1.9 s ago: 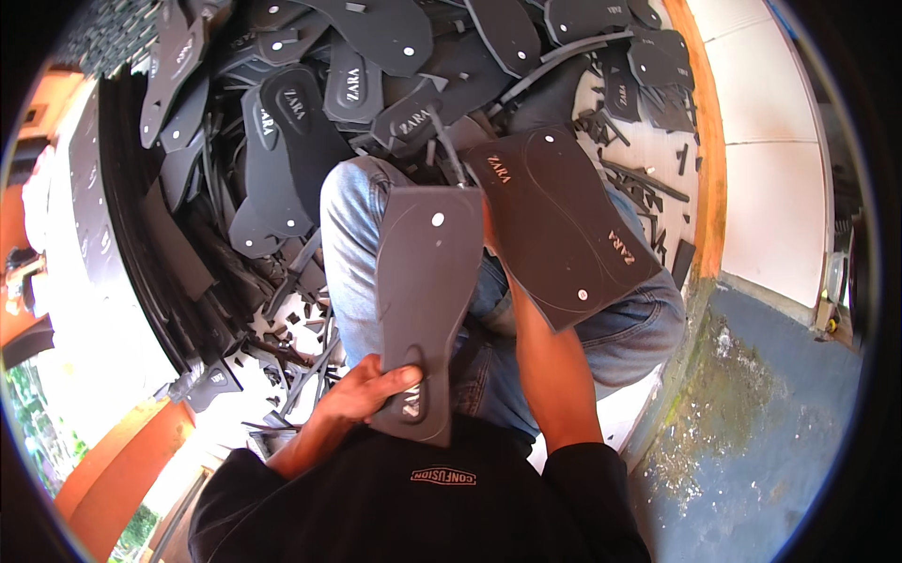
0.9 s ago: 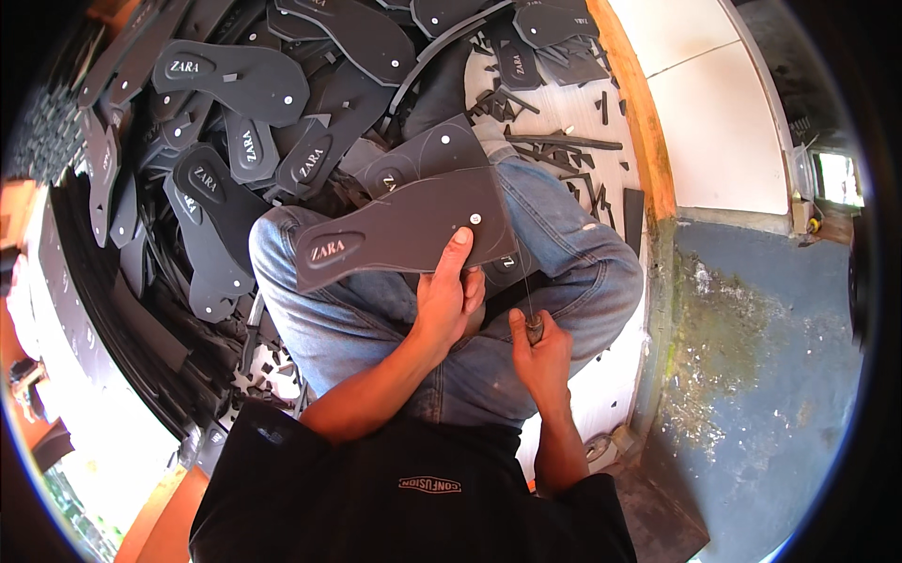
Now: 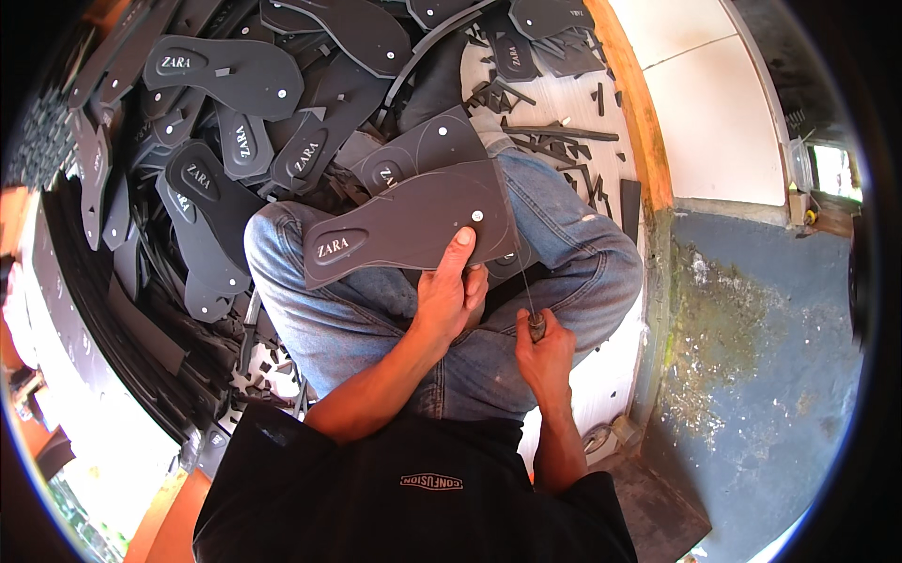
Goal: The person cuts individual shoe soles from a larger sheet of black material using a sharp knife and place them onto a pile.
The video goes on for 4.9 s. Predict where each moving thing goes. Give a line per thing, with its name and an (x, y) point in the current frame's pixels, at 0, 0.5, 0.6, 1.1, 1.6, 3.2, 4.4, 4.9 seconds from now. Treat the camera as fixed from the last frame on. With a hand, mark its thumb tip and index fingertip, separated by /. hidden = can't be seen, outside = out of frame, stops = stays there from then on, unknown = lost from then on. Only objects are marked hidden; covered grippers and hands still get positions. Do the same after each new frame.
black ZARA shoe sole: (409, 225) (404, 233) (403, 233) (405, 280) (381, 327) (391, 241) (371, 321) (385, 381)
knife with dark handle: (533, 310) (516, 287) (515, 284) (517, 193) (487, 318) (524, 313) (475, 337) (465, 330)
left hand: (464, 226)/(474, 258) (460, 242)/(463, 272) (458, 242)/(464, 272) (460, 318)/(466, 320) (297, 261)/(318, 259) (462, 291)/(460, 287) (308, 247)/(317, 248) (379, 292)/(372, 304)
right hand: (522, 314)/(533, 333) (510, 304)/(516, 318) (508, 300)/(515, 313) (485, 240)/(483, 254) (457, 362)/(467, 361) (513, 326)/(527, 344) (449, 372)/(461, 379) (459, 341)/(479, 350)

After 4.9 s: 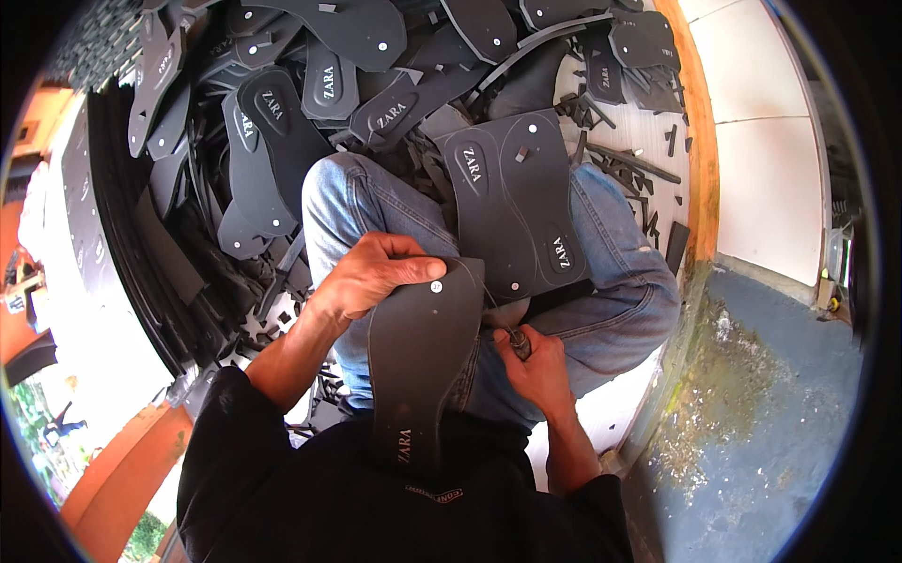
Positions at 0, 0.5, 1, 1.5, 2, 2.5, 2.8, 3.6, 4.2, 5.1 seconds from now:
black ZARA shoe sole: (420, 359) (450, 356) (471, 216) (453, 233) (445, 245) (418, 126) (334, 38) stops
knife with dark handle: (507, 327) (532, 225) (601, 296) (543, 340) (528, 306) (556, 263) (544, 256) (500, 267) (461, 266) (495, 247)
knife with broad shiny blade: (285, 267) (285, 267) (285, 267) (285, 267) (285, 267) (285, 267) (285, 267) (273, 269) (451, 267) (387, 230)
left hand: (445, 266)/(431, 278) (473, 263)/(473, 260) (523, 276)/(524, 279) (508, 283)/(510, 286) (491, 298)/(489, 300) (460, 231)/(454, 209) (218, 139)/(228, 125) (279, 315)/(267, 304) (431, 291)/(422, 264) (368, 270)/(370, 266)
right hand: (500, 335)/(515, 349) (510, 261)/(507, 279) (540, 312)/(535, 322) (534, 352)/(541, 367) (519, 327)/(527, 328) (528, 281)/(529, 292) (521, 279)/(529, 295) (506, 303)/(497, 296) (476, 287)/(466, 307) (504, 270)/(505, 280)

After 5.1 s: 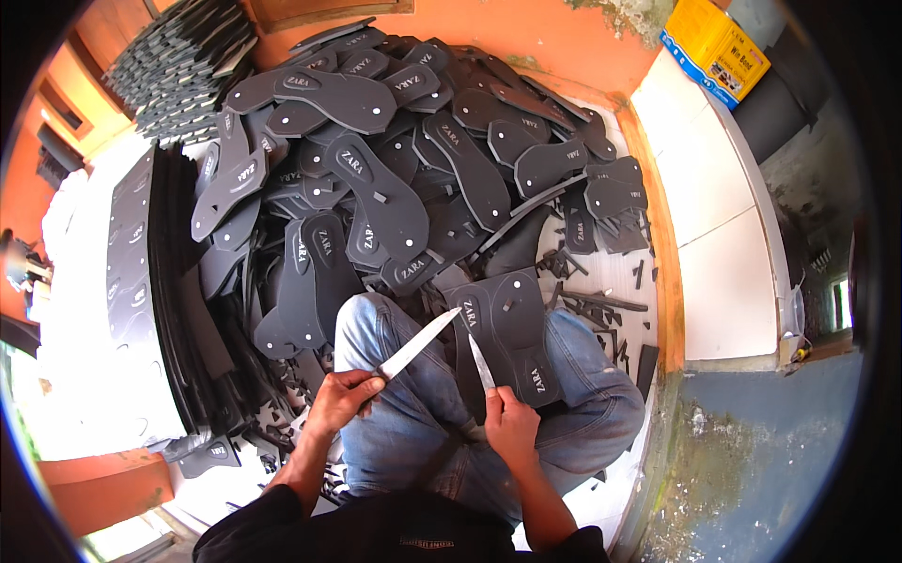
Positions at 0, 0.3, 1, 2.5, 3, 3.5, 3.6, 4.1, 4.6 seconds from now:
black ZARA shoe sole: (482, 348) (482, 348) (482, 348) (485, 353) (445, 356) (450, 368) stops
black ZARA shoe sole: (526, 335) (526, 335) (526, 335) (529, 335) (498, 330) (502, 347) stops
knife with dark handle: (485, 374) (473, 370) (479, 363) (587, 403) (588, 411) (528, 453) (522, 452) (522, 464) (511, 460)
knife with broad shiny blade: (406, 355) (408, 352) (404, 352) (312, 372) stops
left hand: (387, 383)/(387, 382) (387, 383)/(386, 381) (380, 379)/(383, 386) (508, 401)/(504, 387) (454, 381)/(457, 371) (462, 397)/(462, 389) stops
right hand: (490, 392)/(492, 400) (480, 391)/(475, 404) (488, 382)/(490, 392) (555, 423)/(560, 422) (554, 432)/(558, 426) (509, 477)/(515, 473) (511, 477)/(516, 472) (516, 485)/(518, 479) (508, 480)/(509, 475)

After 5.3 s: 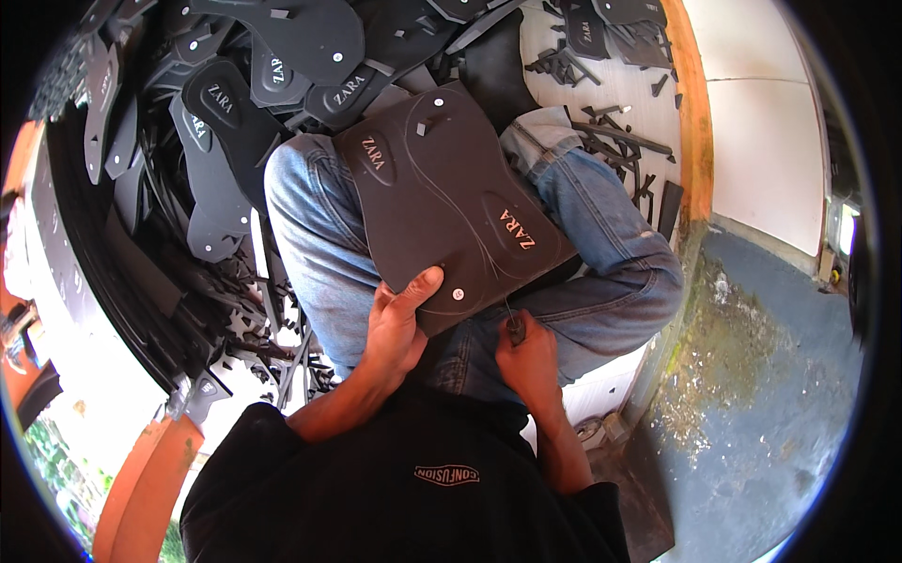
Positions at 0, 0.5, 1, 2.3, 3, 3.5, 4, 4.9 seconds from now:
black ZARA shoe sole: (409, 225) (407, 227) (409, 230) (423, 219) (437, 289) (385, 246) (411, 345) (457, 343)
knife with dark handle: (507, 307) (499, 293) hidden hidden (398, 122) (571, 204) (498, 309) (528, 170)
left hand: (437, 269)/(439, 250) (432, 273)/(434, 252) (428, 278)/(433, 258) (453, 261)/(463, 251) (436, 376)/(443, 339) (209, 248)/(280, 218) (406, 245)/(416, 246) (470, 277)/(474, 286)
right hand: (506, 330)/(510, 327) (493, 308)/(498, 304) (474, 288)/(477, 255) (448, 235)/(452, 213) (403, 173)/(391, 167) (508, 247)/(518, 241) (495, 317)/(511, 322) (494, 235)/(495, 248)

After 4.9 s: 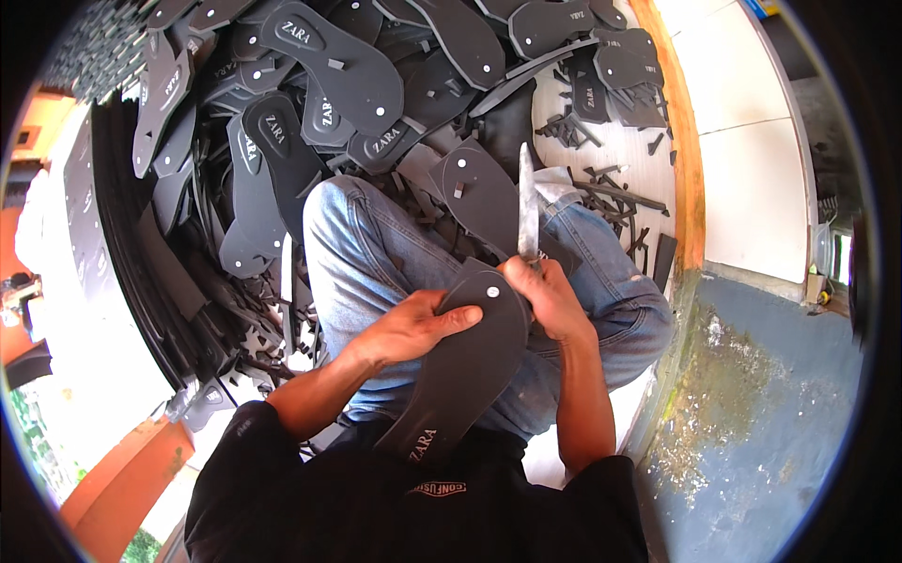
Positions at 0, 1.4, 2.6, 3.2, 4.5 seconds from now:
black ZARA shoe sole: (462, 366) (442, 276) (434, 369) (431, 260) (440, 251)
knife with dark handle: (528, 218) (517, 263) (509, 347) (583, 281) (528, 276)
left hand: (477, 307)/(480, 319) (478, 322)/(477, 321) (455, 270)/(456, 280) (350, 224)/(353, 217) (482, 321)/(478, 303)
right hand: (499, 272)/(500, 284) (515, 299)/(518, 310) (498, 346)/(513, 362) (552, 288)/(555, 309) (518, 305)/(521, 313)

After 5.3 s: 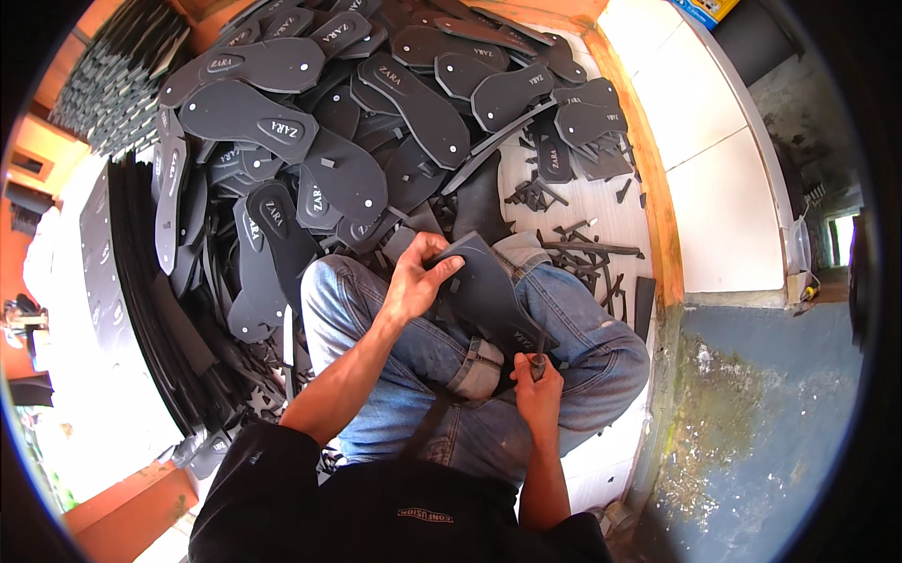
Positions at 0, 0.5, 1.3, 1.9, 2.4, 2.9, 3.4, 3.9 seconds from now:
black ZARA shoe sole: (489, 293) (410, 426) (418, 421) (439, 299) (439, 311) (425, 325) (409, 391) (416, 420)
knife with dark handle: (538, 358) (502, 400) (484, 320) (528, 372) (514, 381) (516, 323) (498, 399) (487, 403)
left hand: (456, 259)/(447, 246) (436, 337)/(431, 337) (431, 330)/(421, 339) (473, 332)/(472, 339) (480, 350)/(480, 352) (466, 369)/(463, 373) (388, 308)/(394, 315) (435, 354)/(439, 352)
right hand: (524, 357)/(524, 366) (488, 397)/(501, 410) (482, 346)/(492, 356) (516, 384)/(526, 402) (507, 396)/(517, 404) (499, 340)/(504, 347) (474, 415)/(486, 428) (475, 400)/(491, 409)

